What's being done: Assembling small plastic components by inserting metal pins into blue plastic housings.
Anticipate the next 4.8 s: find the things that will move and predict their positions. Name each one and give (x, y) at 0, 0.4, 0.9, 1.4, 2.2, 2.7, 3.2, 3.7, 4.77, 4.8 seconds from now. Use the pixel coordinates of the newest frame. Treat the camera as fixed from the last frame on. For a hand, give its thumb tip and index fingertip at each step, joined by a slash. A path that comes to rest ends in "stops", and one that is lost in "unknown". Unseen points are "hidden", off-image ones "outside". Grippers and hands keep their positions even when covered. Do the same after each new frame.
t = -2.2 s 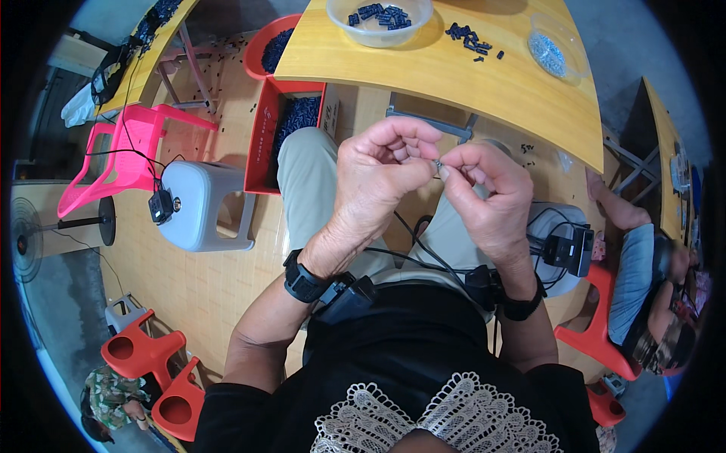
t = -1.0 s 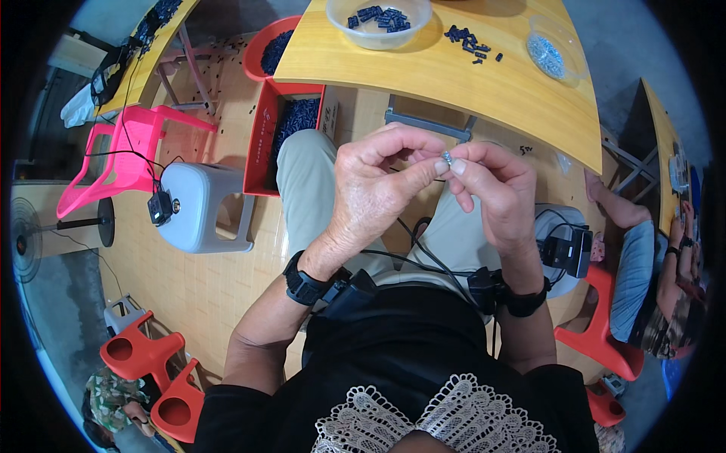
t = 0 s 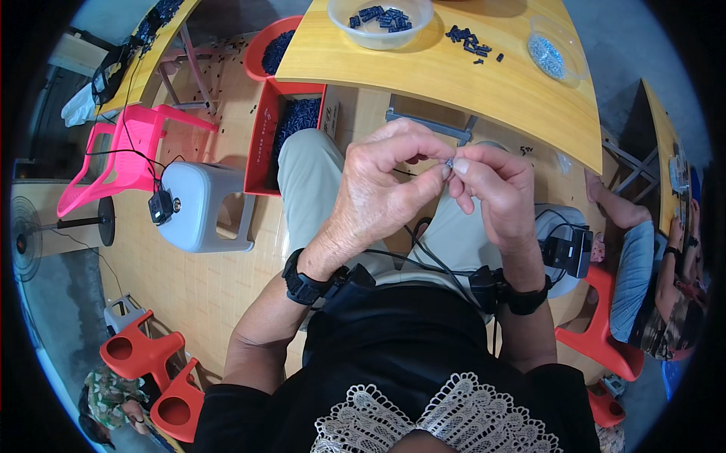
right hand: (461, 163)/(447, 165) (462, 165)/(449, 165) (456, 168)/(444, 164) (464, 165)/(454, 168) (464, 160)/(455, 168) (458, 171)/(460, 167) (459, 169)/(461, 160) stops

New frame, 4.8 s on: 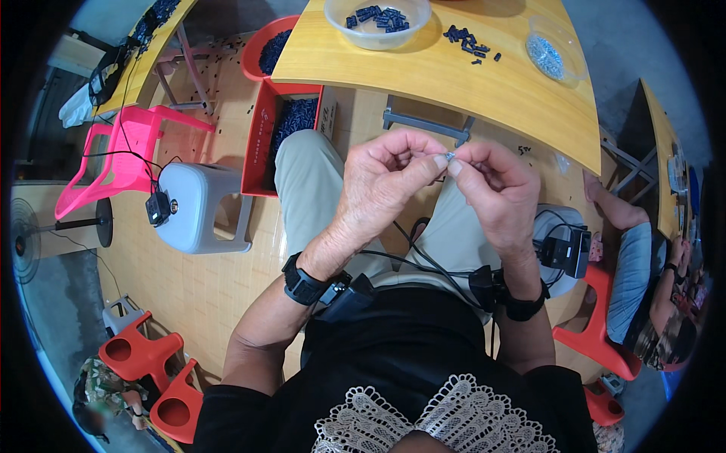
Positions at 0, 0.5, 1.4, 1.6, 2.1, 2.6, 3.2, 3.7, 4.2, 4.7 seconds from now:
small tangled light-blue metal pins: (449, 156) (449, 157) (446, 163) (446, 165) (453, 170) (456, 174) (449, 175) (442, 175) (442, 168) (438, 165)
left hand: (441, 158)/(442, 153) (439, 163)/(438, 151) (434, 168)/(437, 159) (435, 168)/(438, 158) (442, 177)/(444, 166) (446, 182)/(449, 167) (436, 180)/(441, 170) (430, 182)/(433, 173) (431, 174)/(433, 158) (430, 166)/(428, 154)

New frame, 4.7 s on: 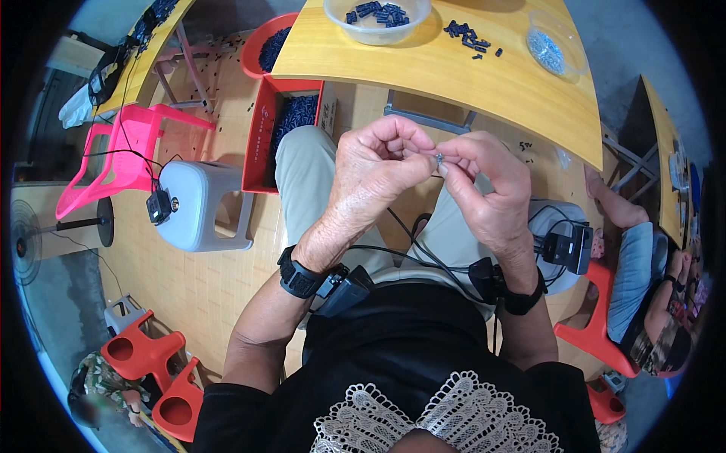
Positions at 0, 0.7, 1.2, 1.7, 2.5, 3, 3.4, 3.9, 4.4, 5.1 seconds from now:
left hand: (430, 160)/(429, 148) (432, 156)/(430, 140) (430, 157)/(430, 144) (431, 152)/(418, 120) (435, 156)/(437, 138) (438, 160)/(440, 149) stops
right hand: (448, 166)/(447, 153) (456, 161)/(451, 149) (454, 161)/(454, 153) (454, 163)/(453, 155) (458, 152)/(447, 158) (459, 149)/(447, 160) (458, 149)/(449, 164) (449, 160)/(449, 155) (451, 161)/(453, 159) (455, 157)/(455, 149)

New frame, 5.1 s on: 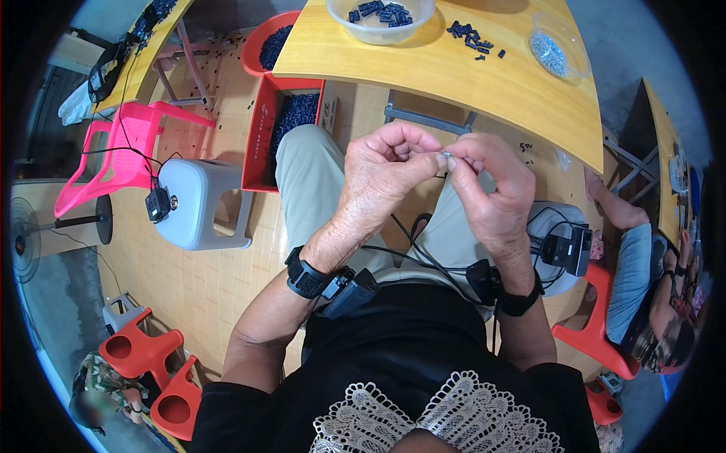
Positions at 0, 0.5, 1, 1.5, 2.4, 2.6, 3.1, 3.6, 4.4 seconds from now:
small tangled light-blue metal pins: (447, 154) (455, 155) (502, 108) hidden hidden hidden hidden hidden hidden
pinch of light-blue metal pins: hidden hidden hidden hidden hidden hidden hidden (566, 50) (526, 68)
left hand: (437, 160)/(437, 148) (448, 162)/(443, 147) (496, 116)/(492, 99) (489, 92)/(488, 87) (477, 88)/(479, 89) (477, 88)/(477, 88) (476, 86)/(477, 87) (478, 87)/(478, 87) (483, 63)/(492, 48)
right hand: (458, 158)/(457, 150) (461, 160)/(458, 154) (507, 119)/(503, 108) (554, 87)/(552, 84) (582, 48)/(578, 48) (577, 53)/(574, 50) (547, 56)/(539, 47) (563, 49)/(559, 46) (521, 65)/(515, 64)

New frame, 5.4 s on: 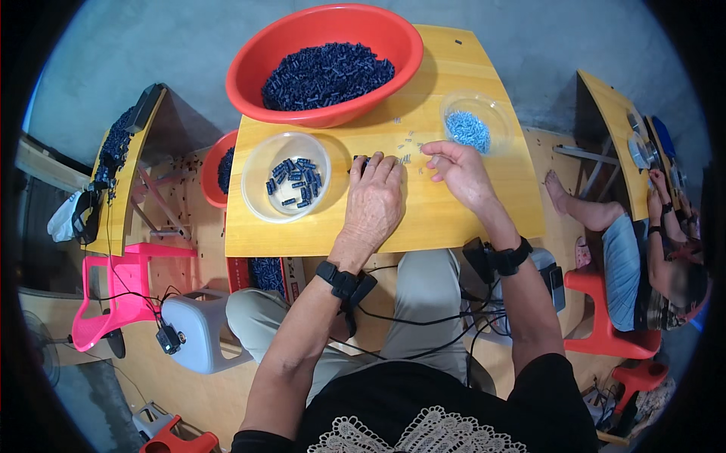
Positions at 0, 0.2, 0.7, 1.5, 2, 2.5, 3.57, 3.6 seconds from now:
left hand: (394, 185)/(399, 166) (393, 185)/(397, 167) (394, 185)/(396, 169) (395, 181)/(394, 169) (392, 178)/(395, 168) (392, 180)/(394, 167) (328, 238)/(327, 228) (324, 239)/(323, 229)
right hand: (434, 162)/(424, 153) (441, 147)/(431, 140) (405, 121)/(397, 109) (429, 174)/(435, 143) (404, 141)/(408, 115) (407, 137)/(392, 121) (408, 188)/(404, 183) (405, 189)/(402, 182)

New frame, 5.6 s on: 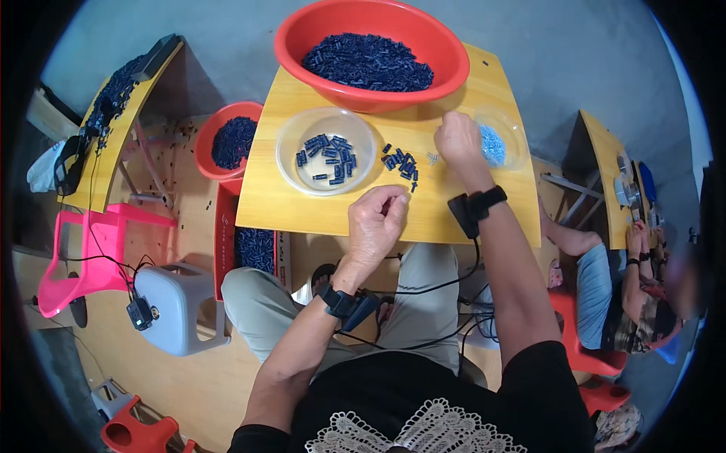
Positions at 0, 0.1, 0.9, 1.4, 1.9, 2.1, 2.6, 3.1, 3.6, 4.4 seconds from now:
dark blue plastic housing: hidden hidden (399, 217) (411, 275) (418, 285) (418, 286) (420, 295) (416, 293) (423, 298) (427, 298)
single light-blue metal pin: hidden hidden hidden (437, 269) (438, 282) (436, 287) (435, 292) (433, 289) (446, 290) (439, 292)
left hand: (402, 197)/(399, 193) (402, 197)/(401, 195) (390, 210)/(396, 207) (396, 274)/(407, 264) (405, 289)/(413, 272) (408, 292)/(414, 274) (412, 304)/(412, 284) (413, 302)/(409, 285) (420, 310)/(416, 291) (423, 308)/(418, 289)
right hand: (443, 128)/(444, 130) (442, 124)/(441, 125) (445, 223)/(438, 212) (446, 271)/(437, 260) (444, 287)/(441, 274) (440, 293)/(439, 276) (441, 296)/(441, 287) (437, 293)/(438, 282) (449, 293)/(450, 283) (446, 293)/(447, 274)

